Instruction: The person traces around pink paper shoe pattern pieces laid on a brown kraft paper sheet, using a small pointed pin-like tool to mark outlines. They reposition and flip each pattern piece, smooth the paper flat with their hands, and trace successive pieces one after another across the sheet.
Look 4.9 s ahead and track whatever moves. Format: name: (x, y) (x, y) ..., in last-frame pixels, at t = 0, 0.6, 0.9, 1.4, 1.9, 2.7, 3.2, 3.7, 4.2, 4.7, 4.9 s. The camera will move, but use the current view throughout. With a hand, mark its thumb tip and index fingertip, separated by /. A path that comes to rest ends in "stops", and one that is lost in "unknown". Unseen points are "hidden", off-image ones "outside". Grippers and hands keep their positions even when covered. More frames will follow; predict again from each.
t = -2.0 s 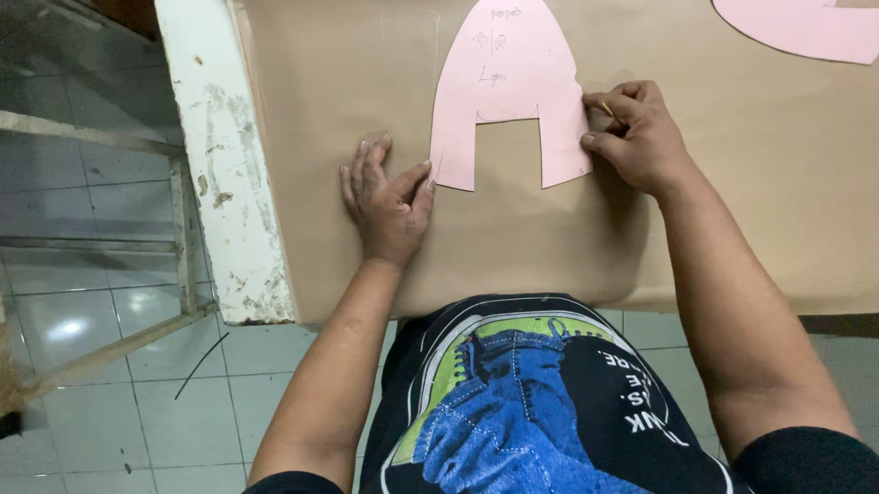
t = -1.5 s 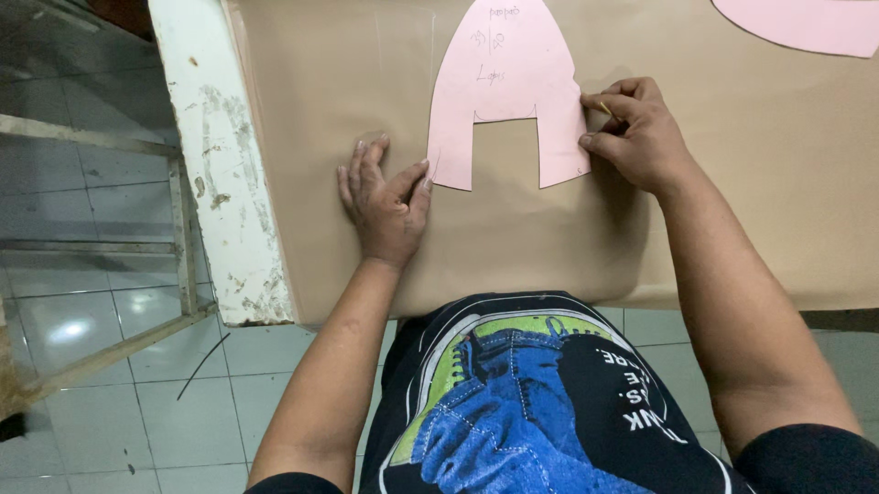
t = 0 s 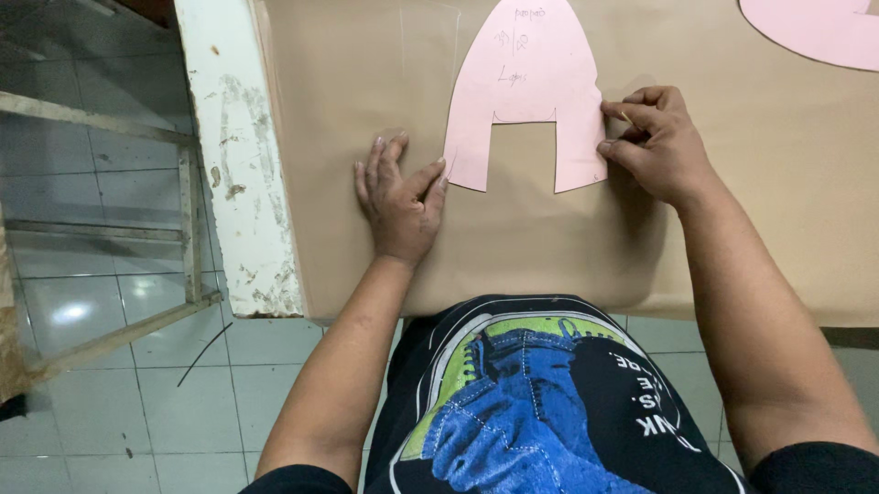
left hand: (444, 182)/(442, 168) (445, 182)/(442, 169) (445, 183)/(442, 171) (444, 182)/(442, 171) (443, 184)/(442, 171) (434, 177)/(436, 162) (451, 179)/(440, 152) (451, 178)/(463, 152) (580, 176)/(559, 108) (480, 186)/(479, 147) (459, 187)/(440, 144)

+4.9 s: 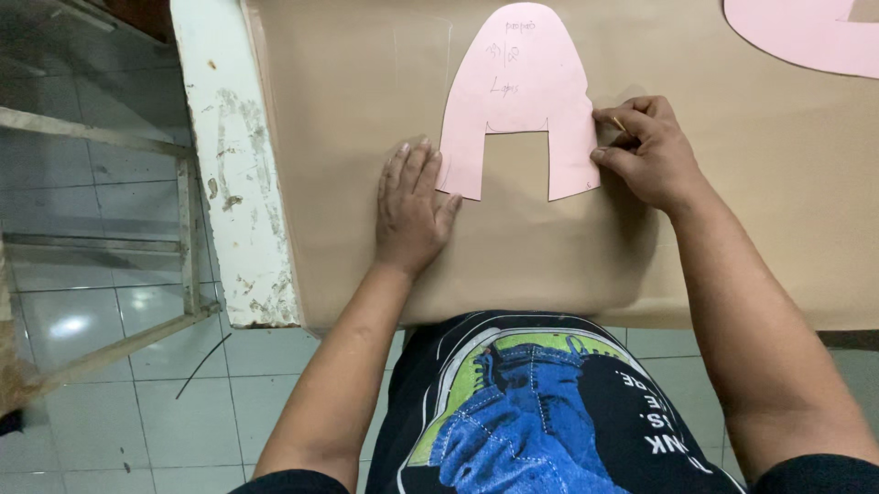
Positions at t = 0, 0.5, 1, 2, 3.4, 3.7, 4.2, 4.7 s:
pink paper shoe pattern piece: (519, 99) (519, 97) (522, 95) (520, 93) (524, 91) (529, 89) (544, 78) (552, 72)
thin pin-like marking tool: (617, 123) (619, 123) (621, 122) (617, 123) (621, 122) (615, 117) (461, 155) hidden
left hand: (458, 196)/(437, 153) (461, 197)/(453, 163) (461, 196)/(459, 164) (459, 194)/(451, 160) (503, 176)/(492, 161) (568, 176)/(556, 113) (585, 178)/(550, 122) (587, 178)/(559, 119)
right hand: (599, 154)/(598, 117) (601, 153)/(601, 112) (603, 150)/(603, 111) (603, 149)/(599, 110) (605, 148)/(605, 110) (608, 145)/(611, 109) (468, 142)/(465, 137) (460, 131)/(462, 129)

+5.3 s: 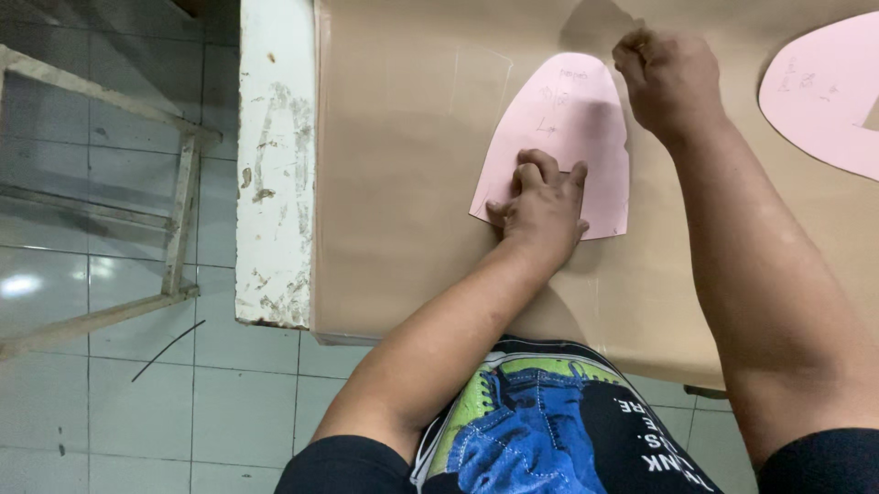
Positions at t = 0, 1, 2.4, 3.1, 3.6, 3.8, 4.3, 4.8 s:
pink paper shoe pattern piece: (560, 134) (541, 136) (556, 130) (564, 136) (560, 134) (549, 133) (638, 139) (623, 143)
thin pin-like marking tool: hidden (612, 229) (526, 166) (512, 231) hidden hidden hidden hidden
left hand: (579, 224)/(579, 162) (563, 220)/(563, 159) (490, 175)/(511, 146) (507, 162)/(520, 150) (498, 198)/(497, 161) (481, 224)/(454, 180) (470, 215)/(448, 171) (464, 218)/(446, 178)
right hand: (624, 51)/(620, 56) (623, 236)/(626, 231) (535, 166)/(539, 159) (524, 244)/(518, 234) (577, 177)/(587, 157) (570, 186)/(638, 141) (695, 216)/(718, 208) (650, 227)/(681, 207)

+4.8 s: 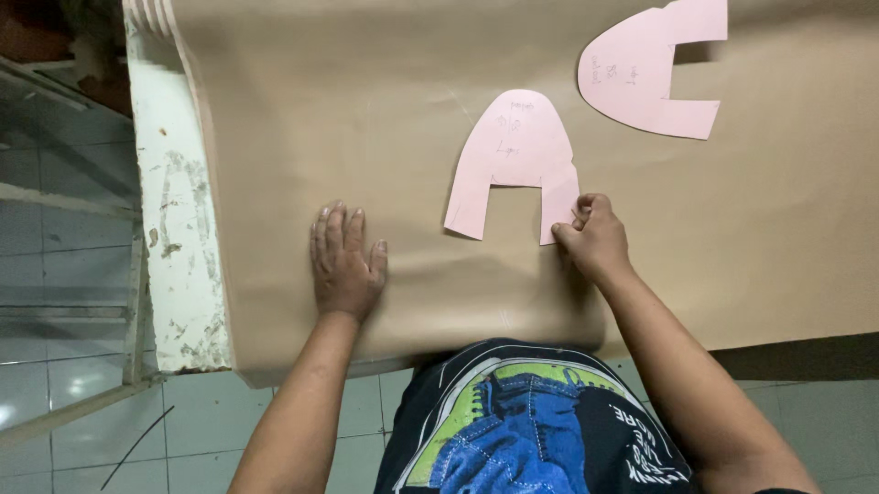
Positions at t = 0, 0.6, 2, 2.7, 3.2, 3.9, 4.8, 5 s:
pink paper shoe pattern piece: (516, 155) (501, 160) (549, 162) stops
pink paper shoe pattern piece: (641, 71) (674, 55) (812, 84) stops
left hand: (381, 246)/(357, 212) (469, 240)/(433, 205) (501, 200)/(480, 161) (513, 216)/(478, 162) (513, 218)/(481, 162) (517, 224)/(483, 158) (541, 246)/(495, 183) (541, 247)/(494, 185)
right hand: (558, 224)/(582, 201) (661, 145)/(685, 103) (599, 158)/(611, 135) (596, 168)/(619, 99) (609, 169)/(622, 80) stops

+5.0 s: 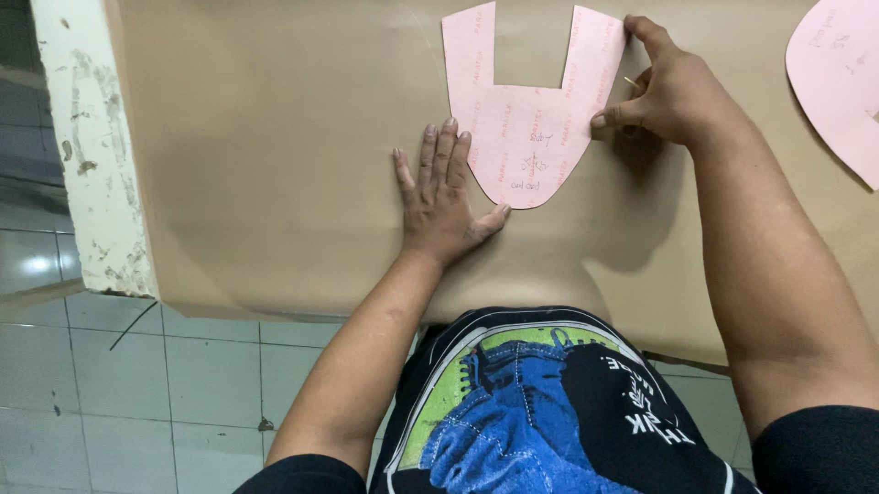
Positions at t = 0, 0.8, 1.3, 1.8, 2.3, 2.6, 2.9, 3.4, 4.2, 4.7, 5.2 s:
pink paper shoe pattern piece: (527, 123) (529, 124) (528, 124) (528, 122) (559, 106) (559, 130) (552, 131) (546, 131) (558, 134) (553, 134) (550, 136)
thin pin-like marking tool: (632, 82) (634, 88) (633, 87) (553, 121) (474, 154) (460, 46) (465, 18) (519, 10) (579, 83) (591, 14) (640, 39)
left hand: (503, 212)/(459, 135) (502, 210)/(459, 133) (502, 211)/(484, 149) (517, 183)/(494, 141) (532, 197)/(525, 157) (524, 133)/(488, 82) (510, 193)/(490, 69) (514, 199)/(488, 68) (521, 138)/(546, 92) (520, 141)/(559, 100) (511, 144)/(555, 99)
right hand: (597, 134)/(635, 19) (595, 139)/(637, 22) (597, 141)/(635, 26) (531, 60)/(523, 62) (467, 137)/(472, 132) (460, 25)/(466, 24) (468, 3)/(473, 2) outside (589, 61)/(593, 63) outside (657, 22)/(656, 27)

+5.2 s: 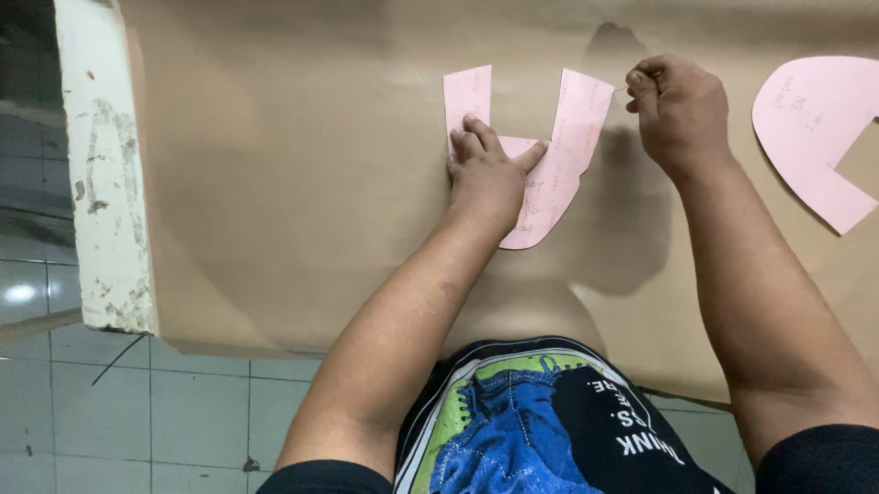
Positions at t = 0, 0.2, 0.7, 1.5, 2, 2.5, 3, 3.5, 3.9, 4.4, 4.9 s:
pink paper shoe pattern piece: (541, 173) (534, 171) (524, 161) (504, 153) (472, 151) (573, 173) (579, 164) stops
thin pin-like marking tool: (621, 88) (606, 123) (538, 233) hidden hidden hidden hidden hidden hidden hidden hidden
left hand: (504, 180)/(545, 139) (498, 181)/(540, 138) (497, 211)/(480, 127) (445, 143)/(462, 121) (428, 202)/(402, 161) (401, 223)/(366, 184) (483, 243)/(479, 211) (495, 235)/(490, 213) stops
right hand: (635, 73)/(634, 77) (612, 125)/(617, 125) (544, 241)/(545, 232) (533, 108)/(526, 97) (535, 113)/(560, 69) (649, 240)/(661, 230) (629, 236)/(647, 227) (617, 226)/(628, 221) stops

